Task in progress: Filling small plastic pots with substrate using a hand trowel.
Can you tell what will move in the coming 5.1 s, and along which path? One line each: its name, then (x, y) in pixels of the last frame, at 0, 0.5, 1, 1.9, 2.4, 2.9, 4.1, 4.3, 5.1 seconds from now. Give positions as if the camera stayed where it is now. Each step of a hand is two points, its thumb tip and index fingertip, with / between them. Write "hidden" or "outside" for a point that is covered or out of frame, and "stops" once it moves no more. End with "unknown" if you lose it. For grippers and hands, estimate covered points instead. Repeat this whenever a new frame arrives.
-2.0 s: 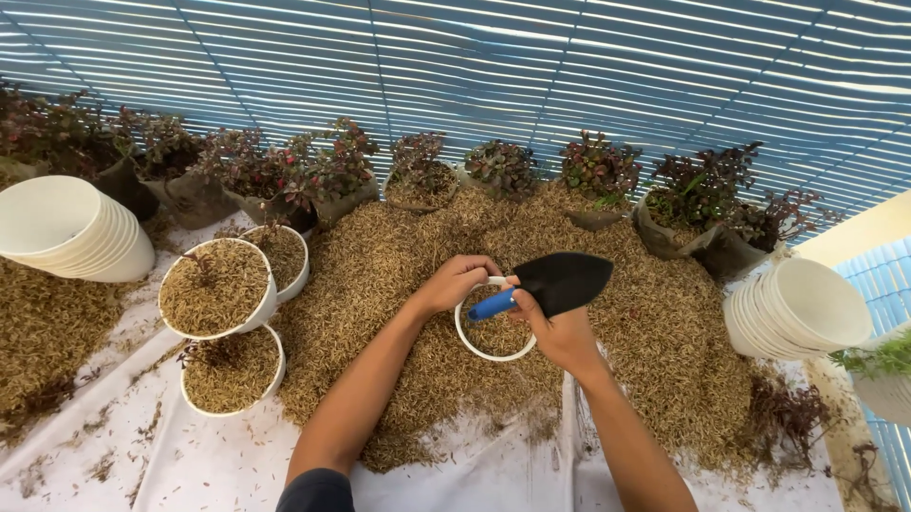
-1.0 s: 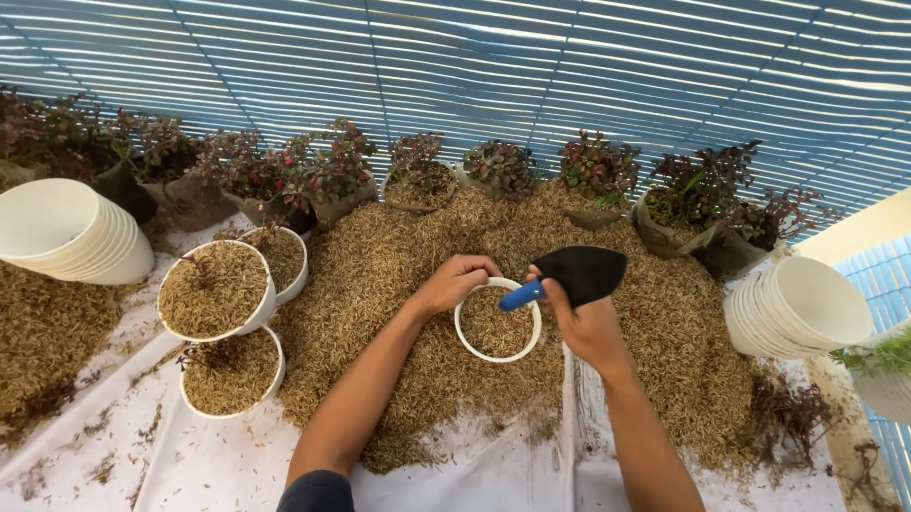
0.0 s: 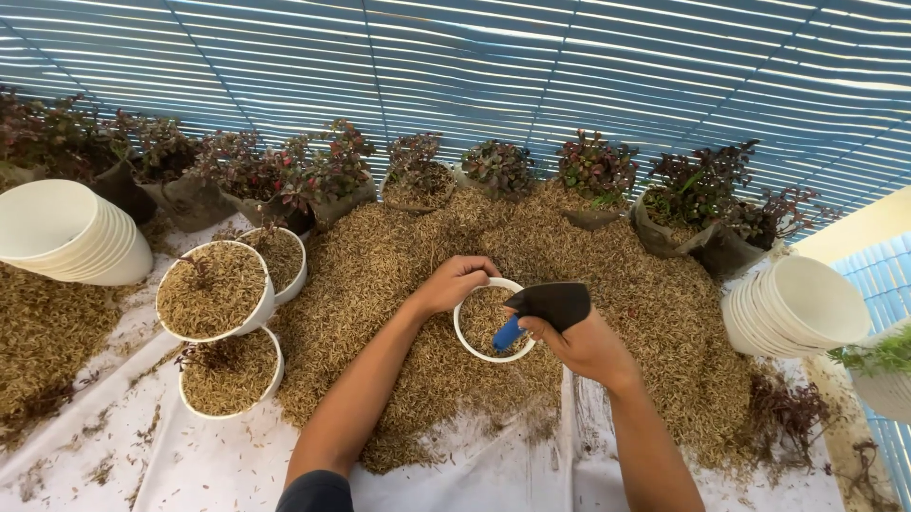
black hand trowel with blue handle: (538, 310) (542, 308) (546, 308) (623, 259) (573, 308) (608, 245) (668, 271) (620, 281) (585, 278)
right hand: (521, 312)/(514, 323) (529, 318)/(531, 315) (533, 315)/(532, 325) (611, 266)/(601, 282) (566, 315)/(574, 324) (612, 244)/(620, 247) (662, 275)/(683, 284) (621, 280)/(637, 279) (571, 267)/(597, 283)

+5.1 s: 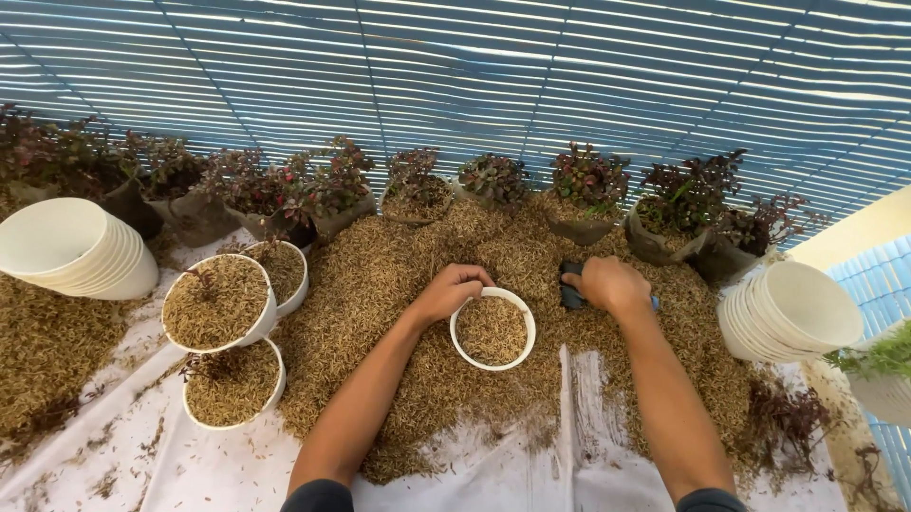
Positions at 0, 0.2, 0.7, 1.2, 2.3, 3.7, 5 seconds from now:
black hand trowel with blue handle: (581, 286) (594, 282) (567, 300) (564, 302) (533, 300) (516, 312) (547, 289)
right hand: (567, 275)/(593, 291) (583, 276)/(612, 299) (560, 296)/(581, 312) (563, 310)/(578, 306) (521, 300)/(520, 293) (506, 322)/(511, 327) (527, 282)/(523, 283)

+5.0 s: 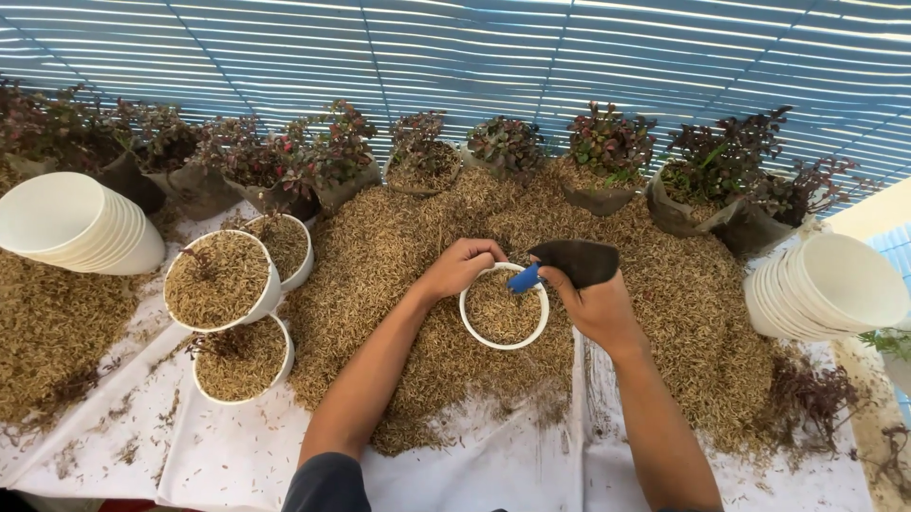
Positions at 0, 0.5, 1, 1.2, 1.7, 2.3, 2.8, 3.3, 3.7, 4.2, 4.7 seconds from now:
black hand trowel with blue handle: (559, 266) (540, 276) (532, 289) (539, 287) (545, 285) (548, 291) (545, 291) (513, 302) (533, 305) (561, 287) (547, 286)
right hand: (537, 259)/(533, 259) (527, 277)/(516, 273) (516, 294)/(503, 288) (525, 291)/(519, 298) (526, 286)/(513, 286) (534, 291)/(528, 282) (534, 293)/(523, 292) (504, 312)/(504, 315) (519, 310)/(517, 302) (546, 286)/(539, 277) (533, 283)/(522, 271)

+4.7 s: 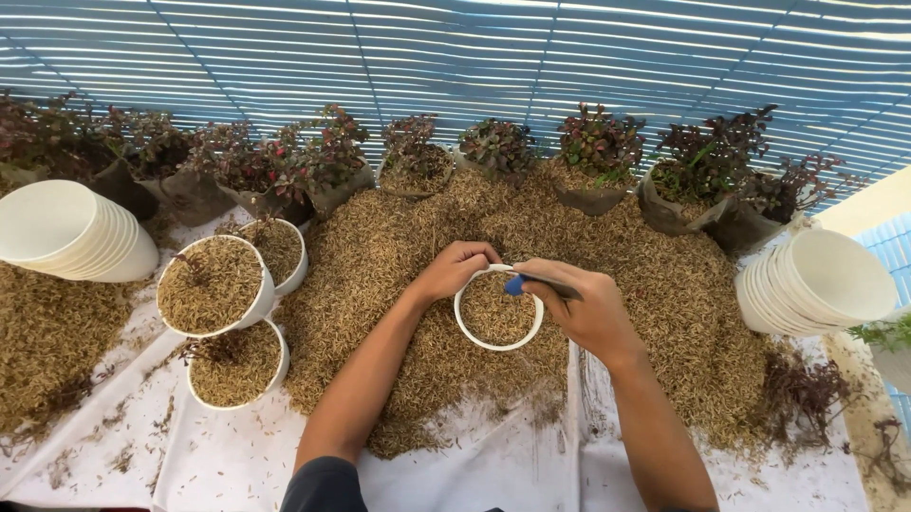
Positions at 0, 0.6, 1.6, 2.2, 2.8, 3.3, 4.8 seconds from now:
black hand trowel with blue handle: (539, 284) (633, 231) (645, 272) (584, 248) (582, 246) (559, 287) (555, 267)
right hand: (526, 282)/(515, 270) (629, 235)/(614, 245) (642, 272)/(658, 286) (584, 241)/(602, 269) (574, 242)/(591, 263) (555, 281)/(574, 295) (543, 282)/(535, 280)

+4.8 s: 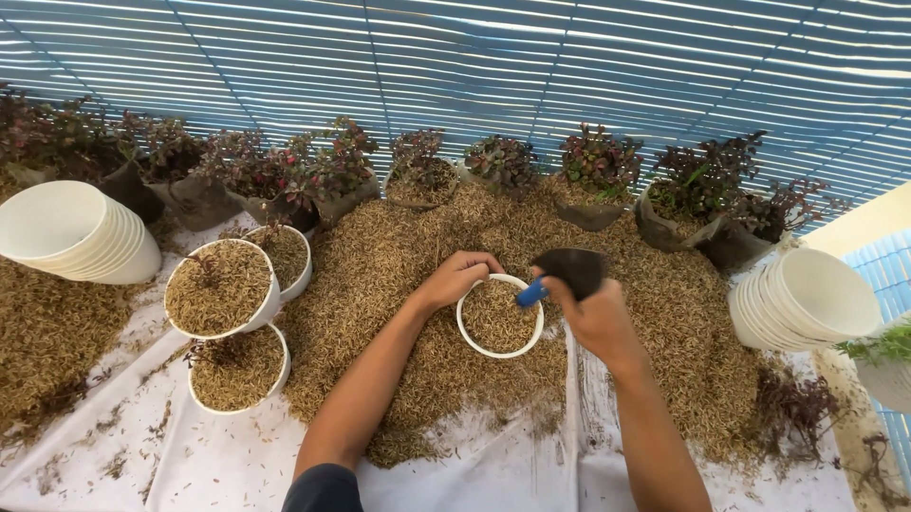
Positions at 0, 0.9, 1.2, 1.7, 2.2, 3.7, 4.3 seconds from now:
black hand trowel with blue handle: (559, 277) (563, 265) (542, 272) (539, 285) (550, 286) (524, 293) (552, 296)
right hand: (548, 291)/(539, 290) (542, 263)/(525, 259) (513, 273)/(507, 286) (525, 292)/(536, 317) (543, 293)/(558, 313) (510, 291)/(500, 274) (545, 293)/(538, 283)

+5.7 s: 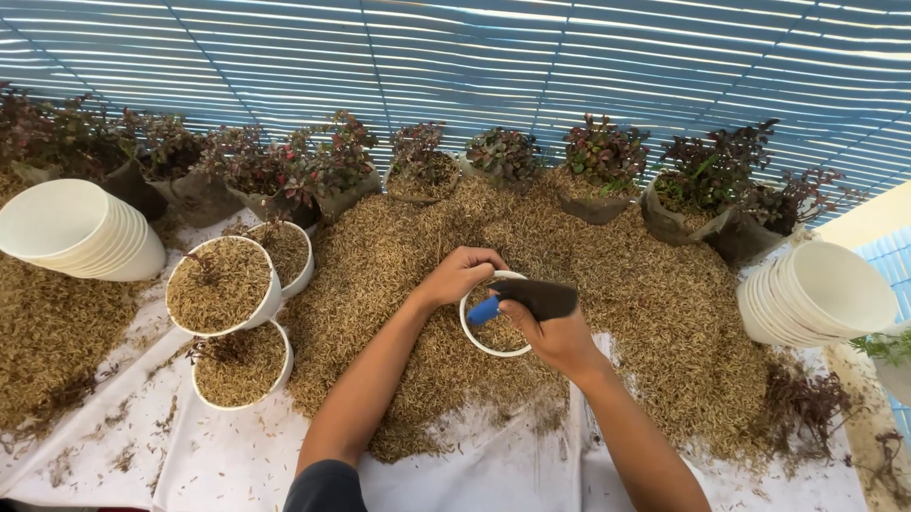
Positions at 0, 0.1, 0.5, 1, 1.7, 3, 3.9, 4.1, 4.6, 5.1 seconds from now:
black hand trowel with blue handle: (520, 300) (517, 301) (536, 305) (557, 284) (542, 287) (643, 242) (667, 273) (641, 275) (554, 265) (574, 269)
left hand: (492, 273)/(513, 273) (492, 273)/(514, 275) (491, 275)/(512, 277) (491, 283)/(513, 279) (490, 279)/(513, 273) (490, 282)/(512, 275) (491, 278)/(492, 285) (489, 280)/(506, 279) (483, 237)/(505, 264) (483, 238)/(498, 220)
right hand: (499, 302)/(497, 312) (505, 304)/(499, 312) (522, 311)/(530, 309) (541, 288)/(543, 286) (535, 291)/(549, 314) (640, 244)/(628, 260) (671, 275)/(673, 271) (644, 273)/(641, 272) (560, 269)/(564, 268) (576, 277)/(579, 274)

